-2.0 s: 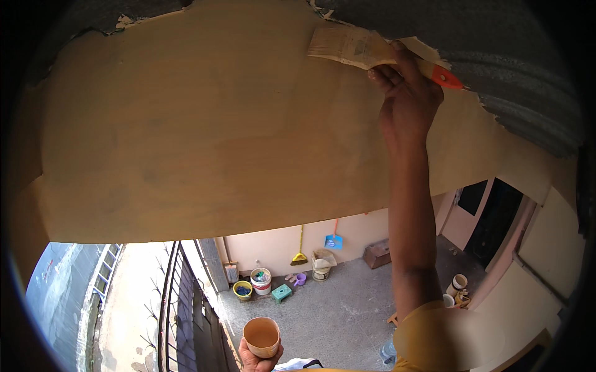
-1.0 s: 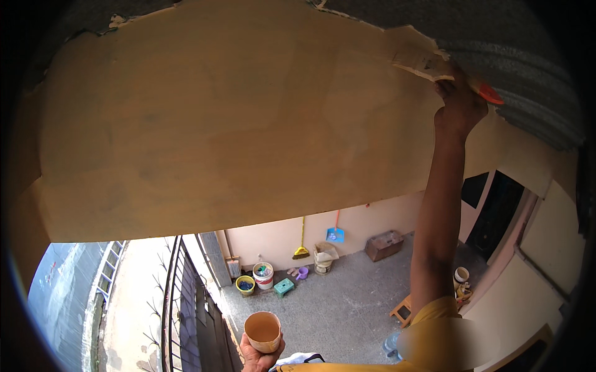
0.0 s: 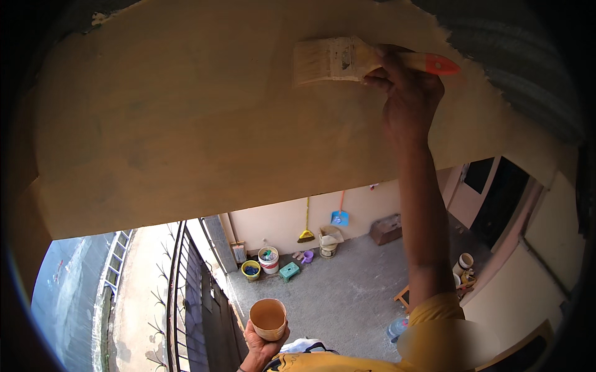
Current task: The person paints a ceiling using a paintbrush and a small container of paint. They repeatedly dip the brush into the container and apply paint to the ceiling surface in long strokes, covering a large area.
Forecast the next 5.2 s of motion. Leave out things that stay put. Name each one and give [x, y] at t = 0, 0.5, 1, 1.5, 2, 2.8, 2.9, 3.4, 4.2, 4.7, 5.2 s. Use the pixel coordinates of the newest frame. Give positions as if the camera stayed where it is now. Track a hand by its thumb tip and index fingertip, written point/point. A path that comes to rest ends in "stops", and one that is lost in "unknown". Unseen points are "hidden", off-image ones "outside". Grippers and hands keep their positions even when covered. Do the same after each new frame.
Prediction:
wooden paintbrush with red-tipped handle: [367, 59] [429, 45] [361, 45] [271, 148] [451, 67] [374, 145] [414, 126] [346, 185] [423, 84] [305, 209] [412, 62]
small beige paint cup: [268, 318] [261, 318] [260, 317] [261, 317] [259, 319] [260, 319] [259, 320] [258, 321] [256, 318] stops
right hand: [384, 55]/[380, 49] [412, 40]/[417, 34] [373, 46]/[373, 35] [278, 170]/[276, 153] [451, 62]/[454, 57] [381, 148]/[386, 139] [422, 125]/[425, 119] [346, 191]/[347, 178] [432, 80]/[434, 71] [303, 221]/[309, 208] [401, 70]/[407, 57]

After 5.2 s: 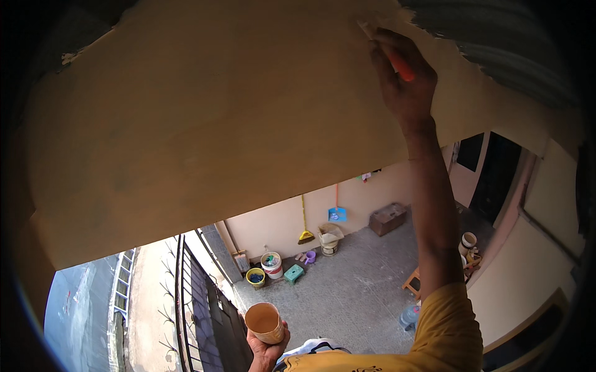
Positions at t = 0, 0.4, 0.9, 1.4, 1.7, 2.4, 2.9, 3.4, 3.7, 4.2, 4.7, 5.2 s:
wooden paintbrush with red-tipped handle: [384, 45] [396, 57] [389, 32] [427, 48] [343, 69] [309, 188] [338, 183] [369, 184] [256, 261] [322, 168] [406, 176] [300, 276]
small beige paint cup: [264, 322] [267, 322] [271, 322] [272, 323] [272, 321] [262, 322] [259, 303] [250, 343] [248, 343] [255, 338] [257, 334] [258, 329]
left hand: [251, 321]/[269, 317] [253, 321]/[271, 316] [259, 321]/[275, 317] [259, 320]/[277, 316] [259, 318]/[277, 315] [249, 321]/[268, 316] [250, 299]/[271, 295] [247, 336]/[261, 332] [243, 337]/[257, 332] [246, 332]/[262, 331] [248, 330]/[265, 325] [239, 327]/[256, 320]
right hand: [373, 54]/[378, 40] [382, 68]/[392, 50] [394, 34]/[395, 24] [425, 44]/[432, 40] [342, 84]/[341, 70] [300, 210]/[305, 198] [342, 183]/[346, 176] [359, 181]/[365, 175] [258, 271]/[255, 258] [315, 183]/[316, 170] [398, 178]/[404, 174] [310, 274]/[316, 264]

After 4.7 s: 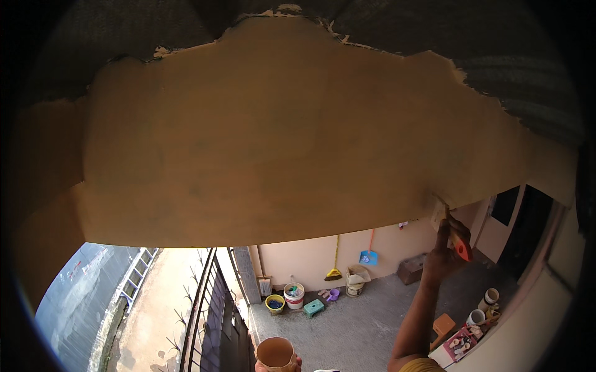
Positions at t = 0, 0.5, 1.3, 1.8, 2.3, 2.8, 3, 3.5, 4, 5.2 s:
wooden paintbrush with red-tipped handle: [448, 224] [342, 303] [296, 335] [289, 339] [301, 326] [301, 335] [305, 335] [311, 335] [326, 329] [431, 163]
small beige paint cup: [276, 354] [279, 349] [285, 350] [284, 352] [283, 350] [281, 350] [284, 350] [285, 350] stops
left hand: [268, 348]/[285, 347] [260, 344]/[279, 341] [261, 343]/[276, 340] [257, 344]/[271, 341] [259, 344]/[273, 341] [259, 345]/[276, 339] [264, 347]/[279, 339] [265, 345]/[281, 339] [269, 341]/[288, 335] [271, 345]/[287, 340]
right hand: [441, 226]/[446, 222] [353, 302]/[359, 294] [300, 338]/[301, 328] [289, 343]/[288, 336] [309, 327]/[310, 318] [301, 336]/[304, 332] [306, 335]/[307, 332] [316, 336]/[318, 331] [338, 321]/[339, 321] [451, 169]/[447, 154]

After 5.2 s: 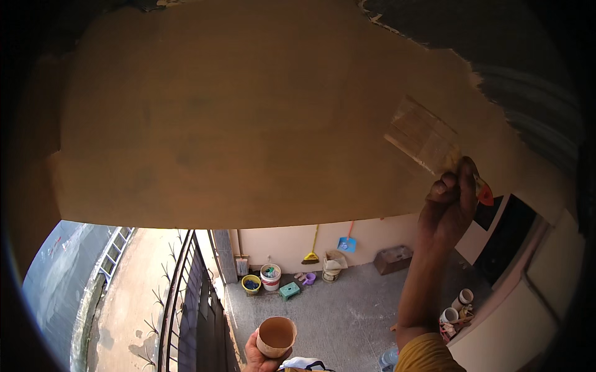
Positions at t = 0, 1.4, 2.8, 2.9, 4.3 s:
wooden paintbrush with red-tipped handle: [447, 158] [430, 73] [390, 90] [379, 99] [364, 197]
right hand: [467, 167]/[463, 152] [440, 79]/[437, 71] [391, 114]/[386, 96] [385, 127]/[379, 111] [366, 214]/[370, 207]

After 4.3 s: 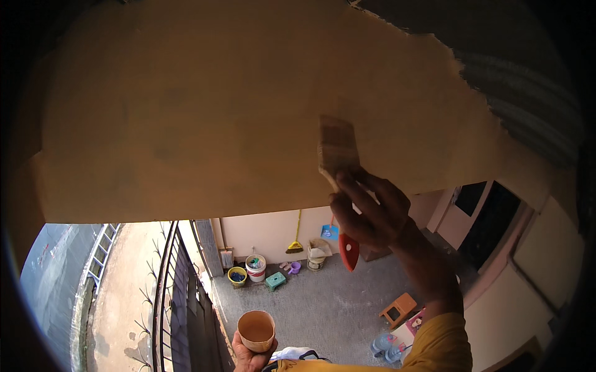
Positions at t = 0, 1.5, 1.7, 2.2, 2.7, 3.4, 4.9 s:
wooden paintbrush with red-tipped handle: [341, 180] [384, 96] [435, 64] [455, 71] [486, 119] [471, 133] [414, 61]
left hand: [238, 326]/[256, 323] [241, 327]/[258, 322] [243, 329]/[260, 323] [241, 329]/[259, 323] [240, 328]/[258, 323] [241, 326]/[259, 323] [248, 317]/[265, 319]
right hand: [344, 197]/[348, 190] [410, 85]/[408, 79] [448, 65]/[447, 59] [460, 72]/[458, 67] [476, 115]/[478, 110] [476, 132]/[477, 129] [423, 57]/[426, 55]

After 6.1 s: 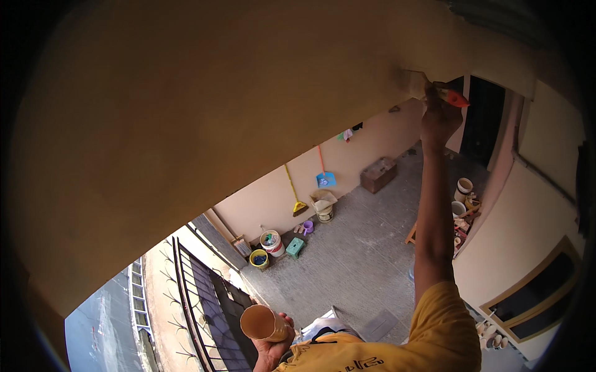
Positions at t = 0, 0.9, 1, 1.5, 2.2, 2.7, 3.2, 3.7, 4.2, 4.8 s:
wooden paintbrush with red-tipped handle: [429, 88] [291, 227] [315, 215] [347, 227] [254, 293] [230, 328] [230, 333] [232, 324] [243, 311] [253, 304]
small beige paint cup: [263, 324] [264, 327] [266, 326] [267, 321] [246, 332] [250, 338] [248, 339] [249, 340] [251, 338] [251, 336]
left hand: [249, 320]/[272, 315] [254, 321]/[274, 316] [255, 321]/[272, 315] [257, 322]/[271, 311] [224, 336]/[234, 323] [225, 342]/[237, 330] [220, 343]/[232, 333] [223, 344]/[233, 335] [226, 343]/[236, 332] [228, 341]/[239, 328]
right hand: [423, 88]/[427, 85] [297, 238]/[298, 229] [318, 229]/[324, 222] [363, 218]/[363, 217] [258, 283]/[261, 271] [237, 329]/[231, 319] [231, 335]/[227, 327] [234, 323]/[231, 314] [244, 303]/[244, 295] [251, 287]/[258, 288]

